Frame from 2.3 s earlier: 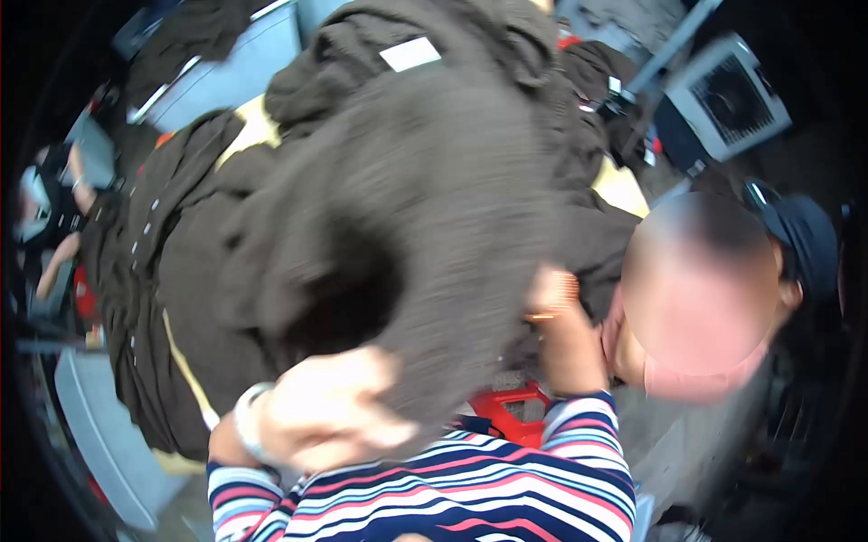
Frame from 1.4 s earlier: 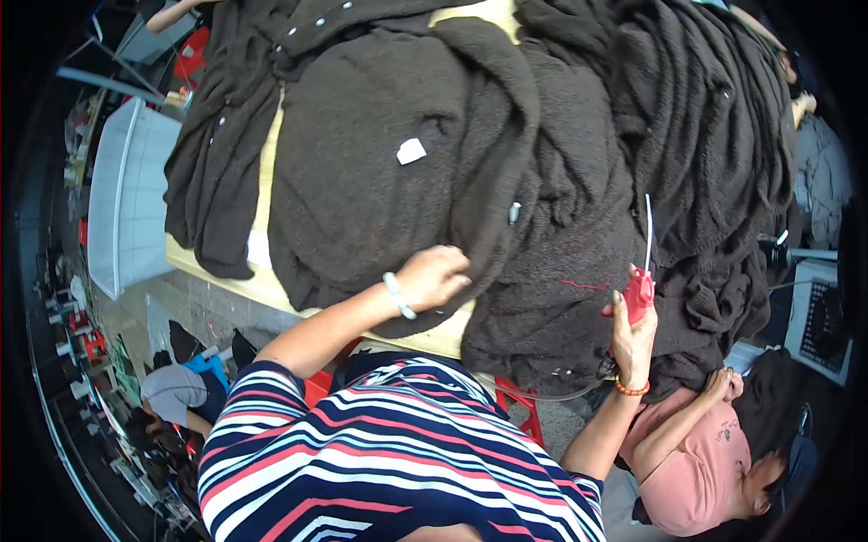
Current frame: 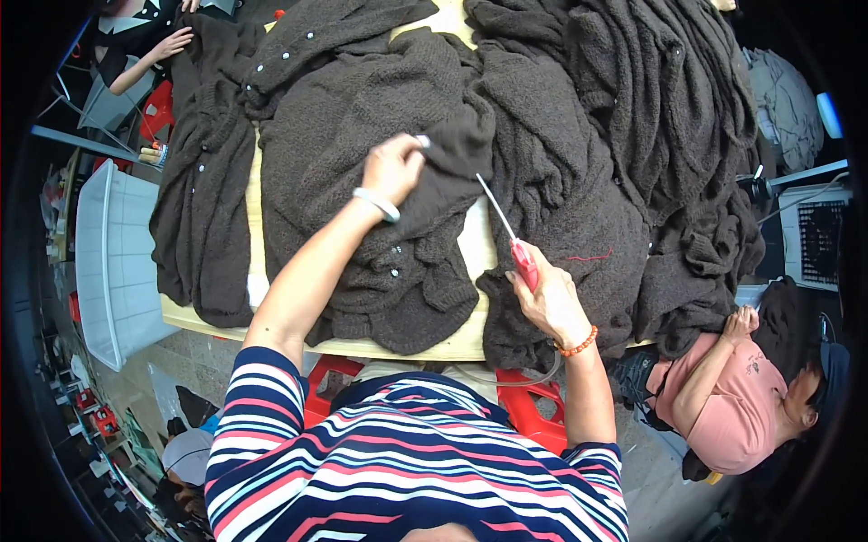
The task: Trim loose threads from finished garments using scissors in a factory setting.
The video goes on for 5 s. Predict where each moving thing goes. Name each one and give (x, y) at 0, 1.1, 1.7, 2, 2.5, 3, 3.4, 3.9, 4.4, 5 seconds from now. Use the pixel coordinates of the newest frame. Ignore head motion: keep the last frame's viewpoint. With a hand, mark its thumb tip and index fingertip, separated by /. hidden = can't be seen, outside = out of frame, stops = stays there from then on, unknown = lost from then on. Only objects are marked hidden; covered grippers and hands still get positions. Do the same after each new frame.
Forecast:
red-handled tool with long metal tip: (521, 255) (520, 230) (515, 246) (494, 265) (434, 309) (401, 320) (388, 317) (402, 306) (407, 294) (440, 281)
dark brown knit cardigan: (380, 169) (363, 132) (375, 163) (378, 166) (381, 168) (373, 167) (375, 166) (365, 163) stops
left hand: (420, 152)/(418, 140) (276, 68)/(229, 66) (307, 308)/(330, 292) (376, 252)/(377, 227) (374, 262)/(380, 243) (321, 268)/(299, 255) (322, 264)/(320, 261) (333, 260)/(334, 257) (277, 256)/(280, 247) (311, 241)/(316, 231)
right hand: (517, 275)/(521, 241) (515, 248)/(517, 216) (512, 264)/(511, 234) (496, 284)/(494, 253) (446, 325)/(447, 307) (417, 332)/(411, 313) (405, 329)/(396, 309) (417, 322)/(410, 303) (415, 308)/(405, 284) (443, 301)/(435, 273)

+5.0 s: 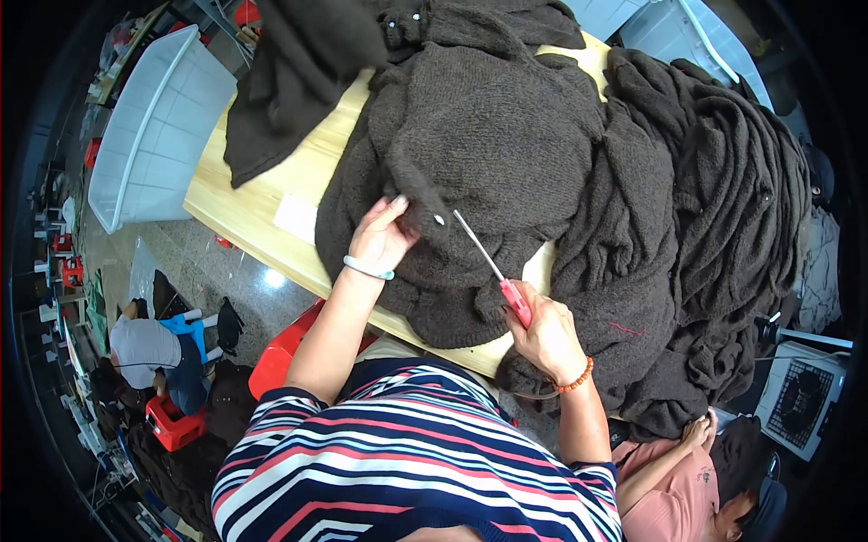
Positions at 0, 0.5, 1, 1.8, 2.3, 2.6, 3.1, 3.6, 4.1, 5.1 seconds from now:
red-handled tool with long metal tip: (511, 294) (467, 297) (493, 286) (636, 188) (591, 211) (588, 275) (567, 264) (540, 240) (508, 281) (537, 276)
dark brown knit cardigan: (491, 156) (495, 150) (485, 144) (540, 79) (500, 128) (472, 127) (495, 114) (498, 109) (488, 115) (495, 117)
left hand: (399, 199)/(409, 192) (390, 192)/(393, 182) (418, 181)/(420, 176) unknown
right hand: (506, 313)/(509, 285) (480, 313)/(484, 295) (493, 307)/(499, 286) (622, 192)/(644, 159) (581, 229)/(589, 209) (576, 286)/(582, 266) (558, 280)/(565, 253) (532, 263)/(540, 246) (514, 299)/(519, 282) (532, 294)/(538, 275)

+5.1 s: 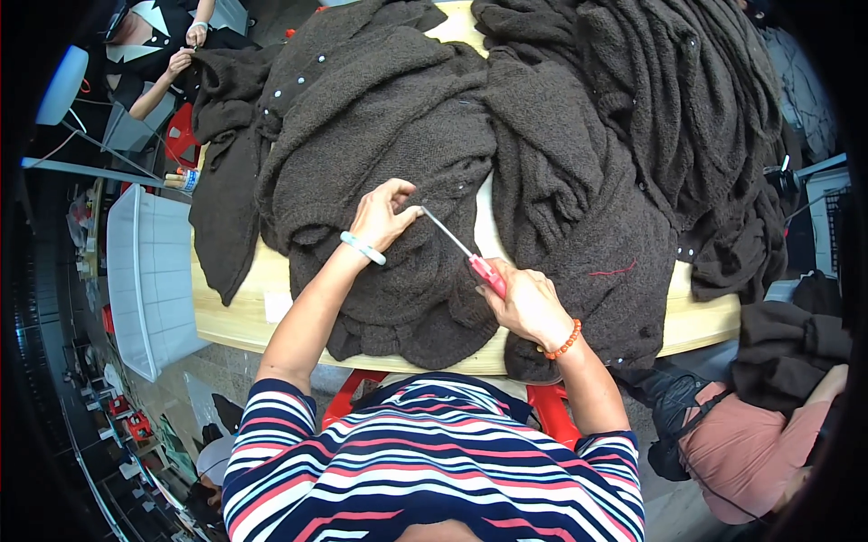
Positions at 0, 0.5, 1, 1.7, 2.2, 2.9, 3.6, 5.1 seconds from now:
red-handled tool with long metal tip: (481, 270) (469, 272) (497, 259) (504, 272) (486, 295) (467, 329) (501, 273) (467, 315)
dark brown knit cardigan: (380, 142) (386, 145) (387, 139) (394, 157) (388, 154) (381, 161) (385, 156) (383, 166)
left hand: (418, 209)/(408, 194) (409, 209)/(411, 205) (442, 189)/(438, 172) (440, 202)/(437, 205) (437, 207)/(435, 209) (398, 226)/(413, 223) (431, 205)/(429, 201) (403, 251)/(402, 246)
right hand: (483, 289)/(484, 267) (477, 292)/(480, 275) (501, 279)/(508, 260) (510, 289)/(516, 274) (494, 313)/(498, 295) (478, 343)/(481, 329) (504, 292)/(506, 274) (475, 333)/(475, 314)

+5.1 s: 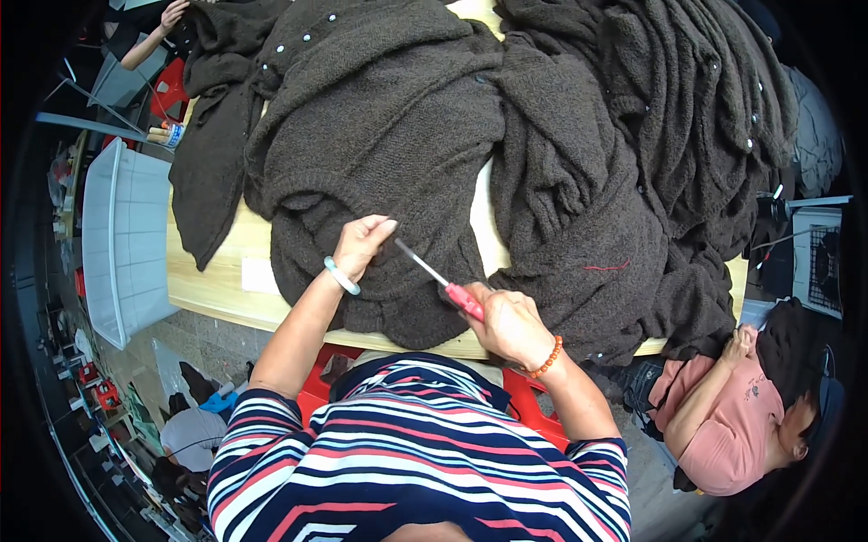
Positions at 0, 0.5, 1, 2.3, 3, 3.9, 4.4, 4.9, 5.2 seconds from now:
red-handled tool with long metal tip: (458, 297) (488, 275) (481, 286) (495, 271) (458, 242) (403, 206) (536, 209) (535, 232) (536, 232)
dark brown knit cardigan: (382, 135) (382, 128) (378, 130) (340, 94) hidden (217, 207) stops
dark brown knit cardigan: (380, 291) (380, 291) (380, 291) (380, 291) (380, 291) (380, 291) (378, 167) stops
left hand: (395, 224)/(394, 220) (424, 201)/(418, 204) (430, 201)/(418, 210) (215, 154)/(206, 144) unknown
right hand: (466, 316)/(466, 296) (493, 289)/(498, 279) (486, 300)/(491, 287) (493, 287)/(495, 266) (444, 258)/(465, 262) (418, 236)/(422, 222) (526, 242)/(520, 234) (531, 257)/(524, 246) (531, 254)/(525, 245)

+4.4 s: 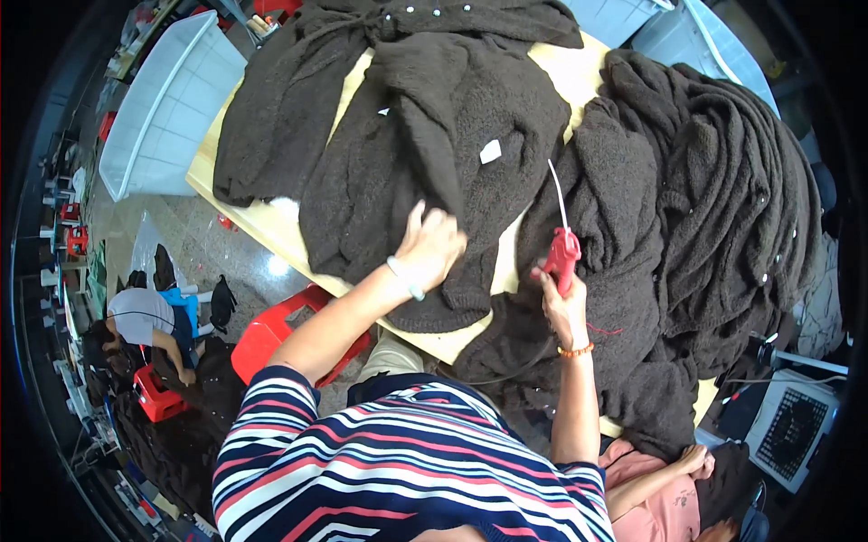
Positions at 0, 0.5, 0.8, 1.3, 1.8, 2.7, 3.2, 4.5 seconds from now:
red-handled tool with long metal tip: (563, 253) (553, 272) (554, 273) (561, 278) (570, 290) (568, 287) (585, 296) (576, 283)
dark brown knit cardigan: (454, 149) (447, 153) (449, 153) (466, 109) (515, 146) (485, 147) (534, 131) (537, 136)
left hand: (455, 251)/(457, 247) (313, 158)/(320, 165) (335, 207)/(354, 199) (368, 53)/(389, 45) (454, 241)/(455, 214) (426, 64)/(408, 74) (543, 199)/(559, 180) (463, 166)/(457, 154)
right hand: (542, 277)/(540, 268) (541, 292)/(539, 280) (541, 289)/(539, 280) (550, 297)/(549, 285) (557, 305)/(559, 293) (555, 303)/(555, 295) (570, 303)/(569, 295) (565, 298)/(564, 281)

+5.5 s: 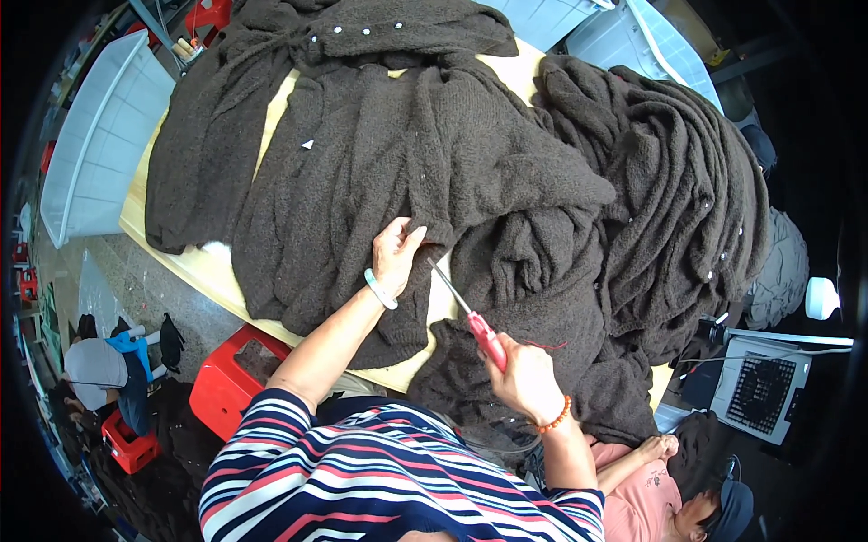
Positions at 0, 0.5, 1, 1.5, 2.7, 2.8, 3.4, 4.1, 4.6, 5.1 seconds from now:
red-handled tool with long metal tip: (483, 333) (485, 330) (488, 289) (487, 273) (483, 254) (476, 250) (487, 256) (481, 206) (501, 204) (520, 273)
dark brown knit cardigan: (461, 169) (462, 164) (463, 161) (460, 157) (462, 151) (461, 151) (458, 150) (465, 144) (462, 158) (454, 165)
left hand: (422, 229)/(423, 223) (418, 223)/(420, 218) (418, 181)/(422, 176) (420, 201)/(419, 199) (423, 203)/(405, 208) (423, 204)/(407, 208) (417, 168)/(428, 168) (423, 147)/(429, 134) (417, 144)/(414, 128) (395, 255)/(405, 243)
right hand: (488, 349)/(497, 344) (486, 351)/(492, 342) (485, 311)/(494, 305) (483, 300)/(490, 289) (481, 281)/(492, 275) (478, 276)/(491, 272) (484, 275)/(487, 263) (480, 230)/(493, 230) (491, 230)/(498, 229) (511, 289)/(510, 285)

